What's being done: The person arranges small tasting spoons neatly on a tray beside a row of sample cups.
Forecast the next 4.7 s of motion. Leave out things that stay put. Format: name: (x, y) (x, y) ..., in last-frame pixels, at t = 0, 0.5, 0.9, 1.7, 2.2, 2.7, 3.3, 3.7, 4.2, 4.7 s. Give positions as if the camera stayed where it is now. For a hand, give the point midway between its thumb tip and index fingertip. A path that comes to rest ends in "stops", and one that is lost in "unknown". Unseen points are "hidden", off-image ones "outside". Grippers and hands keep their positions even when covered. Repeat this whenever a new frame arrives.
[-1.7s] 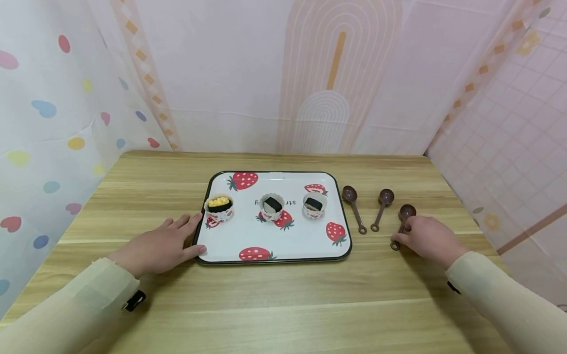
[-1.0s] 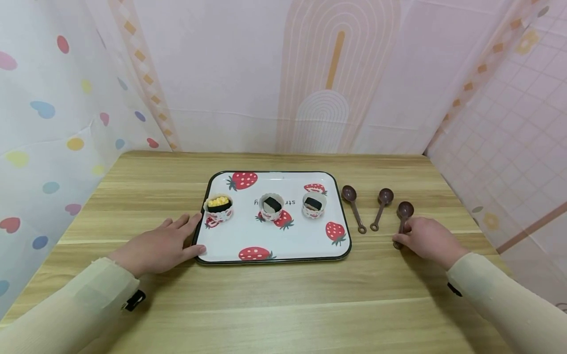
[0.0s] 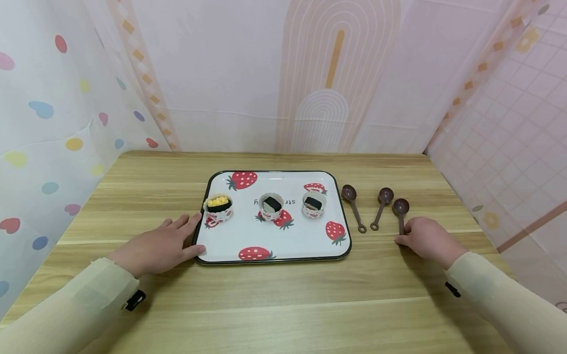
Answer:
brown plastic spoon: (400, 218) (400, 218) (400, 215) (391, 196) (380, 193) (368, 192) (352, 190) (341, 190) (323, 192) (304, 194)
right hand: (386, 241) (387, 243) (388, 242) (376, 225) (366, 222) (355, 221) (340, 220) (329, 219) (311, 222) (293, 225)

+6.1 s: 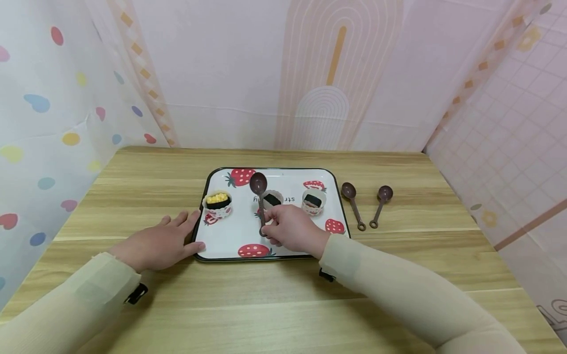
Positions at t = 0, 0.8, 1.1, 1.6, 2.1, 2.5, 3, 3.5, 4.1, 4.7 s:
brown plastic spoon: (260, 198) (247, 202) (246, 204) (245, 206) stops
right hand: (249, 230) (236, 234) (233, 236) (232, 238) (232, 238) (232, 238) (231, 237) (232, 237) (232, 237) (233, 230)

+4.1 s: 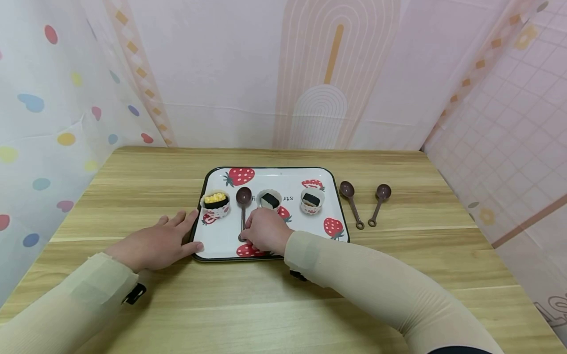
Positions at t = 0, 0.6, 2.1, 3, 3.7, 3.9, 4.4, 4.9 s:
right hand: (231, 237) (231, 229) (243, 205) (253, 196) (268, 192) unknown

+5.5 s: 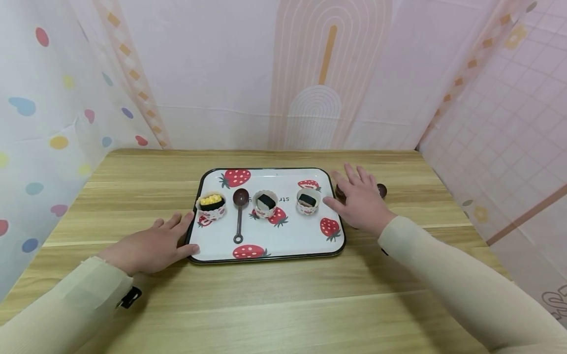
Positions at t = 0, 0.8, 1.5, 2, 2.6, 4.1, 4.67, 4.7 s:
right hand: (314, 185) (329, 186) (343, 193) (350, 208) (353, 218) (361, 219) stops

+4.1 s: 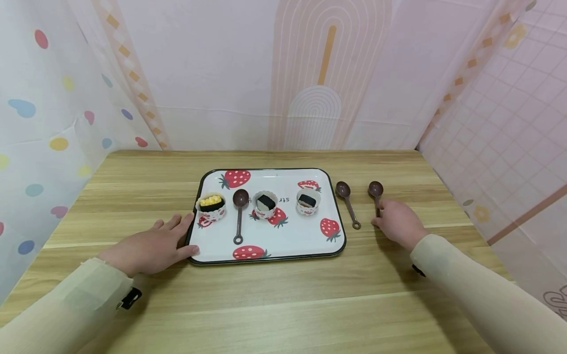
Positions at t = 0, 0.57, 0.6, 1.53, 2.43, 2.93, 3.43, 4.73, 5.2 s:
brown plastic spoon: (377, 201) (378, 201) (378, 201) (371, 185) (348, 183) (333, 187) (318, 191) (289, 202) (287, 204)
right hand: (362, 219) (364, 222) (364, 222) (357, 208) (334, 209) (322, 214) (306, 220) (278, 230) (276, 232)

